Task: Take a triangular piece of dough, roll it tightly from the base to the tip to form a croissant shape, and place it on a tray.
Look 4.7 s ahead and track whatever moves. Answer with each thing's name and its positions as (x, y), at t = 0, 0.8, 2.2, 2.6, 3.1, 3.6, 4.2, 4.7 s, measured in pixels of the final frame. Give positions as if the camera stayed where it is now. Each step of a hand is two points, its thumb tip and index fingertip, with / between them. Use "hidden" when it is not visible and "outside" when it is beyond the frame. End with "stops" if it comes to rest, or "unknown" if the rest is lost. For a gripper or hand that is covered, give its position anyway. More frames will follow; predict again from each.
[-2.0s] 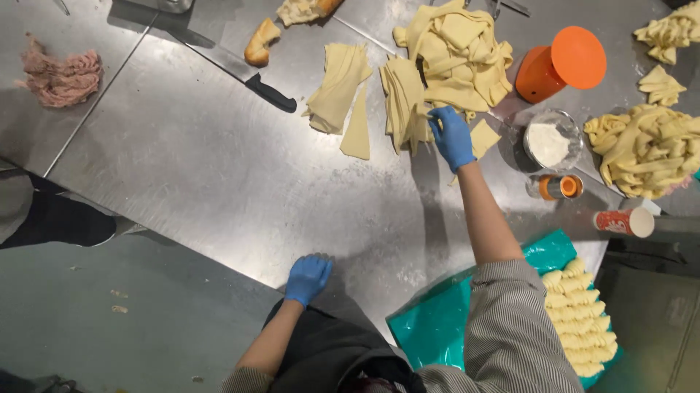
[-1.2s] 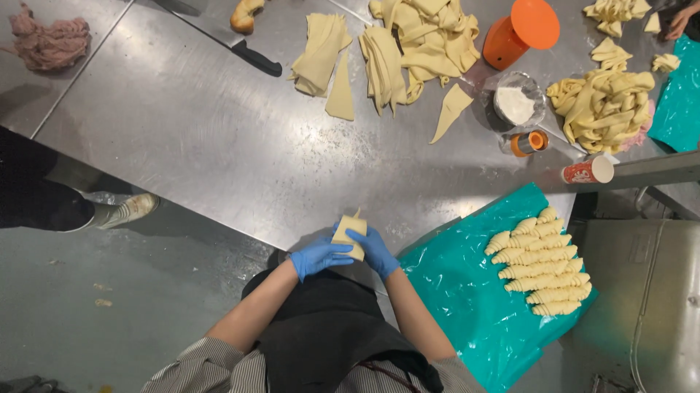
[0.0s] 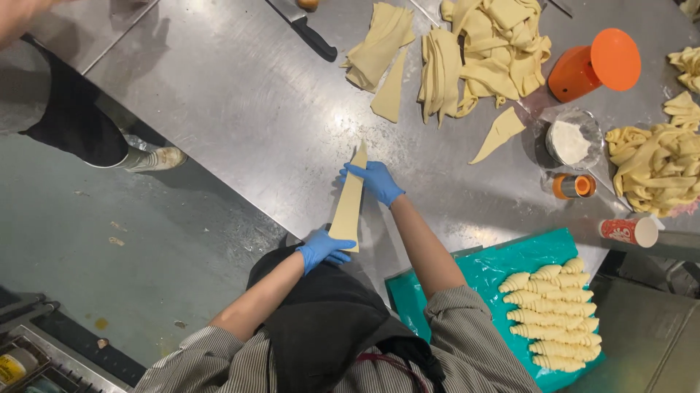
triangular piece of croissant dough: (349, 205) (346, 194) (335, 204) (333, 201) (333, 185) (334, 185) (335, 183) (338, 191)
left hand: (353, 242)/(350, 242) (357, 245)/(351, 250) (345, 243)/(345, 253) (327, 257)/(316, 247) (329, 225)/(326, 218) (329, 223)/(323, 220) (328, 227)/(324, 224) (334, 233)/(330, 227)
right hand: (350, 166)/(346, 167) (339, 112)/(335, 115) (364, 232)/(360, 230) (336, 256)/(340, 242) (335, 228)/(339, 220) (336, 227)/(340, 221) (341, 224)/(347, 220) (340, 224)/(352, 219)

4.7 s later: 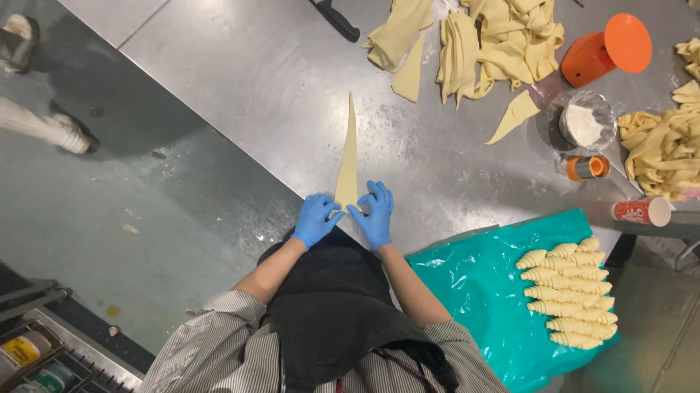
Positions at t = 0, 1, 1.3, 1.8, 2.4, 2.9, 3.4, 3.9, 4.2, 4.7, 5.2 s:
triangular piece of croissant dough: (348, 172) (348, 177) (346, 176) (349, 172) (342, 190) (357, 225) (380, 259) (454, 312) (461, 336) (470, 343) (462, 337)
left hand: (343, 214)/(339, 209) (338, 211)/(347, 203) (339, 212)/(348, 202) (343, 193)/(354, 182) (330, 193)/(336, 179) (349, 246)/(354, 222) (399, 296)/(404, 263) (484, 352)/(487, 321) (493, 383)/(496, 351) outside/(503, 361) outside/(497, 357)
right hand: (348, 207)/(360, 202) (351, 204)/(358, 199) (353, 198)/(358, 193) (371, 178)/(369, 172) (353, 202)/(352, 205) (372, 245)/(380, 250) (407, 286)/(409, 283) (494, 357)/(491, 352) (505, 384)/(501, 377) (517, 391)/(513, 381) (516, 388)/(514, 371)

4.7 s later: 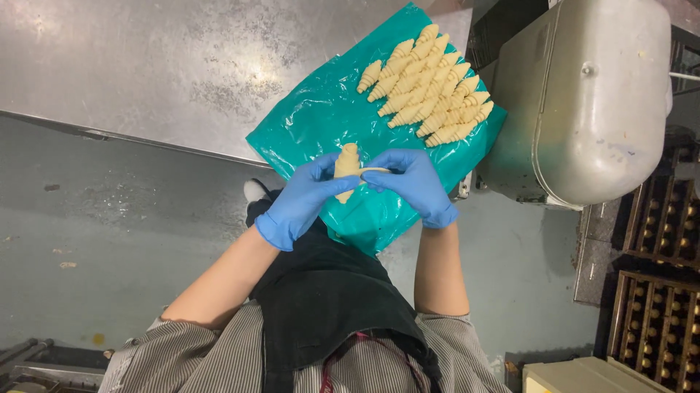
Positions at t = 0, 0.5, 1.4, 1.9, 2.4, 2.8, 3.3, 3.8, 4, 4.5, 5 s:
triangular piece of croissant dough: (348, 171) (336, 169) (338, 170) (357, 176) (375, 188) (438, 148) (429, 147) (429, 139) (421, 139) (408, 113) (429, 80)
tray covered in teal plastic: (377, 126) (377, 126) (377, 126) (377, 126) (377, 126) (377, 126) (407, 152) (401, 157) (393, 156) (385, 139) (386, 122)
left hand: (352, 183)/(355, 160) (341, 181)/(344, 158) (335, 176)/(341, 159) (351, 173)/(364, 165) (371, 178)/(382, 194) (333, 182)/(344, 186) (301, 129)/(296, 137) (301, 157)/(290, 172) (296, 177)/(289, 185) (272, 189)/(295, 182) (217, 161)/(188, 171)
right hand: (371, 176)/(370, 172) (370, 175)/(368, 163) (360, 174)/(356, 164) (377, 184)/(374, 175) (390, 205)/(385, 179) (433, 149)/(446, 150) (443, 222)/(432, 217) (450, 211)/(439, 208) (448, 205)/(436, 208) (441, 173)/(435, 184) (377, 117)/(402, 103)

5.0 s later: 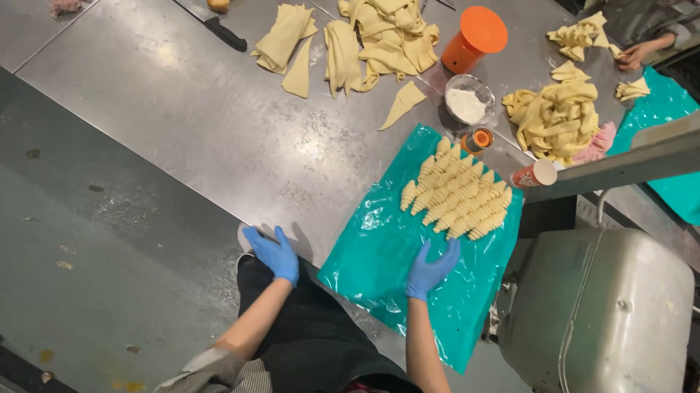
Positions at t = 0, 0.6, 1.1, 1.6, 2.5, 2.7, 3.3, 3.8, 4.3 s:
triangular piece of croissant dough: hidden (345, 20) (354, 36) (360, 41) (313, 146) (310, 171) (300, 178) (299, 179) (312, 162)
tray covered in teal plastic: (427, 242) (441, 199) stops
left hand: (278, 228)/(250, 227) (260, 126)/(233, 108) (258, 144)/(240, 128) (253, 146)/(236, 130) (285, 153)/(315, 169) (303, 168)/(316, 172) (305, 197)/(305, 187) (305, 196)/(302, 190) (308, 204)/(310, 204)
right hand: (427, 242)/(452, 238) (344, 41)/(346, 19) (358, 27)/(352, 13) (358, 29)/(359, 20) (309, 166)/(303, 150) (334, 179)/(323, 182) (296, 174)/(291, 172) (295, 166)/(291, 166) (324, 109)/(322, 113)

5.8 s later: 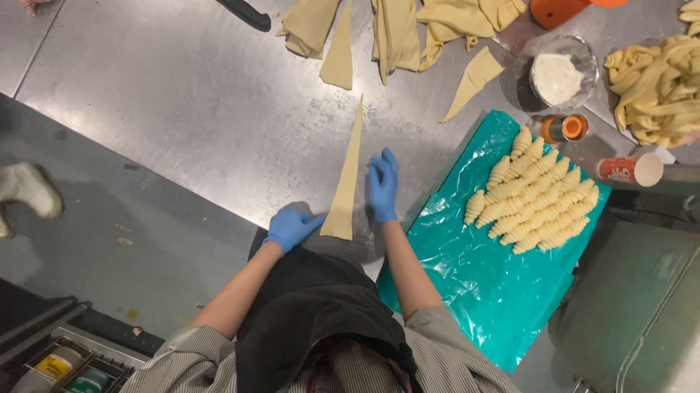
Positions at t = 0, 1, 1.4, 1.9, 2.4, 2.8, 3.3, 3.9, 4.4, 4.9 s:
triangular piece of croissant dough: (346, 188) (338, 177) (335, 178) (335, 179) (337, 177) (337, 182) (340, 179) (340, 178) (346, 177) (352, 198)
left hand: (325, 221)/(311, 221) (329, 222)/(327, 218) (316, 221)/(315, 217) (323, 217)/(320, 216) (324, 212)/(323, 210) (327, 221)/(328, 215) (331, 199)/(330, 196) (332, 214)/(341, 204) (346, 191)/(351, 179) (351, 205)/(356, 192)
right hand: (371, 171)/(372, 160) (331, 226)/(336, 222) (336, 226)/(341, 220) (334, 218)/(345, 218) (335, 212)/(346, 211) (335, 215)/(341, 211) (336, 205)/(345, 202) (342, 194)/(349, 192) (370, 183)/(371, 168) (363, 209)/(367, 208)

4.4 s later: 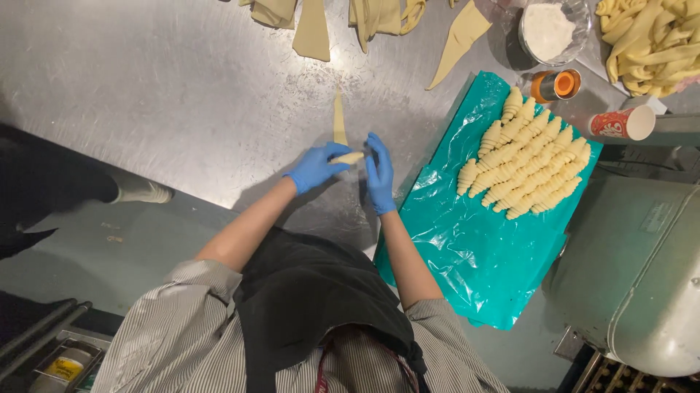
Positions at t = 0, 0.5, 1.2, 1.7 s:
triangular piece of croissant dough: (343, 153) (354, 174) (411, 260) (487, 353)
left hand: (344, 168)/(349, 156) (354, 182)/(357, 168) (410, 266)/(420, 251) (487, 372)/(495, 348)
right hand: (369, 159)/(369, 142) (365, 185)/(369, 184) (427, 284)/(428, 285) (489, 368)/(486, 365)

